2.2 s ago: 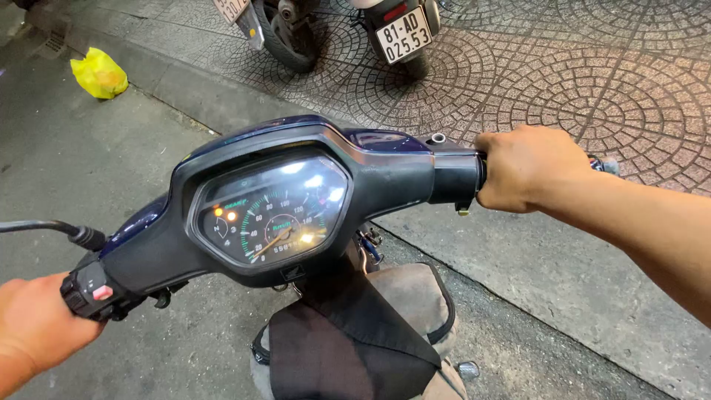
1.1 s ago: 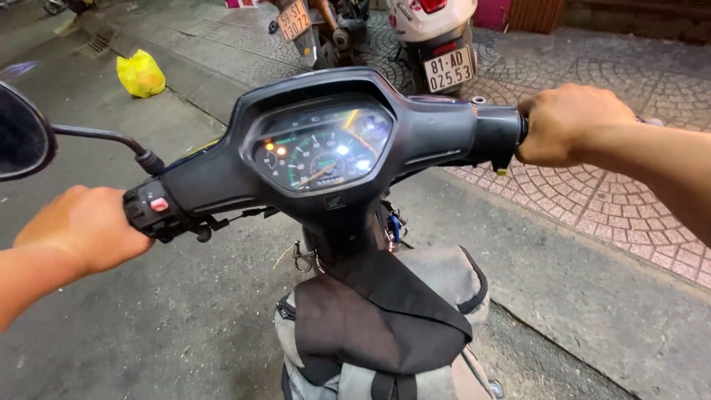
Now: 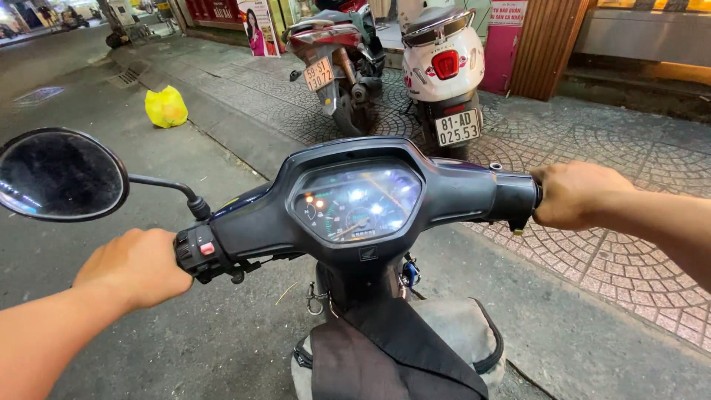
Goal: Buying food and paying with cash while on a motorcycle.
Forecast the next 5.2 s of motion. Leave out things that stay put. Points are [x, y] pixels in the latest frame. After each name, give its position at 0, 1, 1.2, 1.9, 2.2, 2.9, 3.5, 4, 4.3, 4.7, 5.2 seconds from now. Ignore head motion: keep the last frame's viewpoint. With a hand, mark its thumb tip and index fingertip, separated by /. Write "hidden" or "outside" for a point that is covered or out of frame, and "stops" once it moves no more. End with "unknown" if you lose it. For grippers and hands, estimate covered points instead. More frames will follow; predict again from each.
left hand: [183, 277]/[174, 267] [179, 276]/[172, 267] [181, 273]/[172, 264] [180, 273]/[173, 265] [179, 273]/[172, 264] [178, 279]/[169, 254] [205, 305]/[167, 251] [398, 308]/[356, 261] [450, 291]/[407, 252] [679, 310]/[586, 198] [534, 299]/[570, 208]
right hand: [535, 214]/[536, 197] [547, 216]/[537, 200] [545, 216]/[539, 200] [540, 215]/[536, 197] [543, 215]/[537, 197] [539, 214]/[532, 194] [536, 234]/[544, 195] [571, 295]/[581, 205] [587, 284]/[560, 234] [599, 208]/[549, 222] [528, 210]/[487, 233]

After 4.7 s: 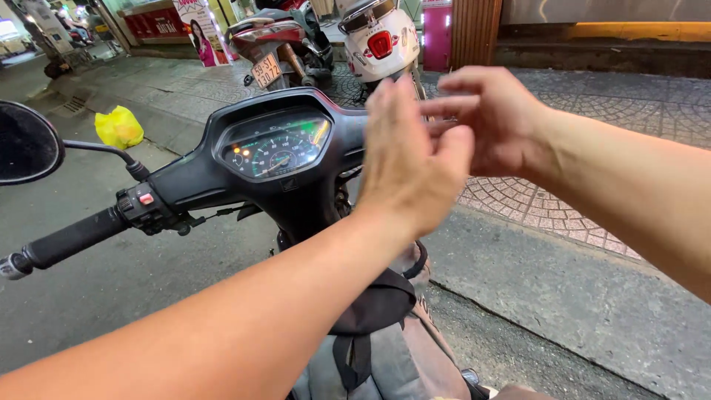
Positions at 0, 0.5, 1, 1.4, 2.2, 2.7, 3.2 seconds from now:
left hand: [457, 131]/[401, 75] [391, 161]/[388, 81] [263, 155]/[234, 101] [252, 179]/[230, 137] stops
right hand: [434, 95]/[416, 121] [386, 105]/[362, 128] [336, 134]/[328, 93] [331, 150]/[319, 100] [333, 151]/[324, 100] [339, 152]/[323, 99] [340, 156]/[322, 100]

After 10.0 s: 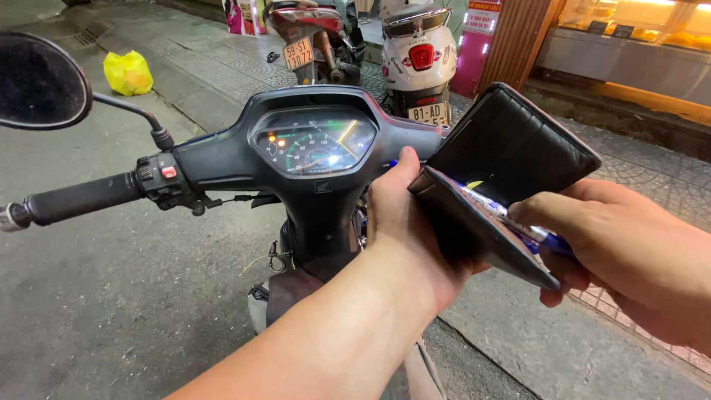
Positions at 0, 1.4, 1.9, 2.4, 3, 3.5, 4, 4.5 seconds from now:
black leather wallet: [500, 183] [440, 207] [436, 214] [484, 199] [512, 207] [491, 226] [489, 219] [462, 201]
left hand: [405, 150]/[482, 158] [397, 186]/[423, 184] [390, 193]/[414, 191] [430, 177]/[466, 167] [432, 137]/[490, 147] [467, 112]/[515, 170] [460, 163]/[482, 171] [427, 137]/[434, 143]

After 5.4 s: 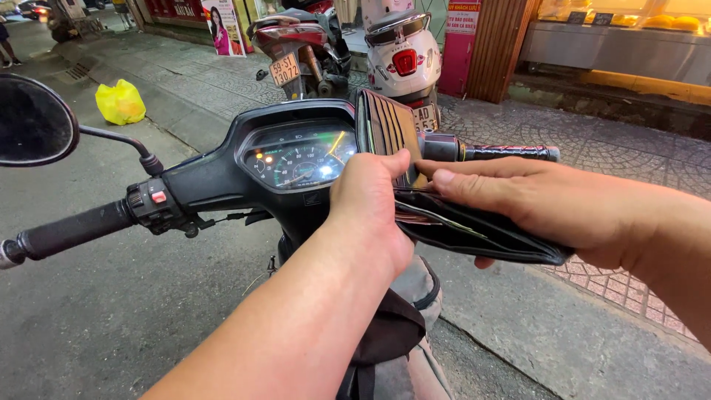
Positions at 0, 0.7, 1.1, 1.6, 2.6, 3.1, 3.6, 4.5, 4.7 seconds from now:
black leather wallet: [439, 206] [443, 212] [444, 211] [430, 208] [552, 138] [516, 162] [524, 186] [509, 242] [517, 241]
left hand: [403, 147]/[413, 147] [407, 153]/[414, 154] [411, 149]/[417, 153] [396, 156]/[404, 158] [510, 79]/[514, 84] [476, 104]/[482, 117] [498, 114]/[516, 124] [474, 162]/[507, 177] [475, 134]/[510, 163]
right hand: [437, 176]/[418, 186] [454, 178]/[426, 194] [433, 170]/[422, 217] [449, 177]/[422, 199] outside unknown

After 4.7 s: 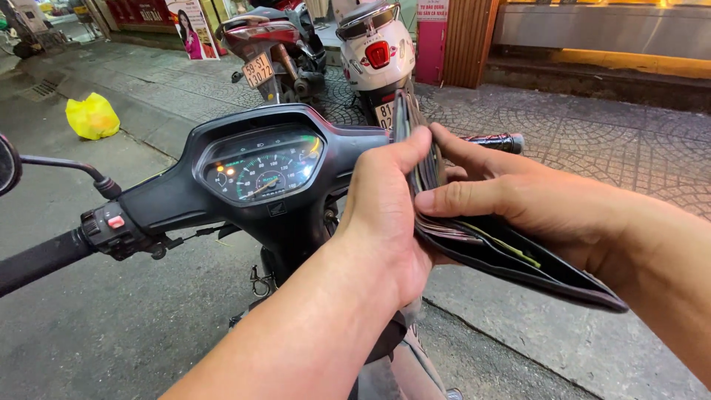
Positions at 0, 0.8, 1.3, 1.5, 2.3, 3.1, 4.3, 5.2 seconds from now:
black leather wallet: [478, 236] [461, 209] [383, 219] [396, 209] [395, 231] [399, 231] [390, 238] [443, 225]
green 100,000 dong banknote: hidden [457, 173] [366, 205] [371, 207] [359, 224] [331, 202] [352, 232] [372, 165]
left hand: [428, 133]/[464, 159] [358, 135]/[333, 120] [355, 159]/[337, 206] [346, 175]/[348, 188] [335, 188]/[342, 197] [322, 176]/[327, 190] [327, 172]/[318, 181] [305, 111]/[329, 128]
right hand: [426, 204]/[418, 154] [452, 149]/[419, 148] [373, 172]/[318, 118] [394, 156]/[353, 121] [385, 187]/[345, 145] [390, 194]/[343, 170] [370, 192]/[331, 155] [441, 174]/[458, 169]

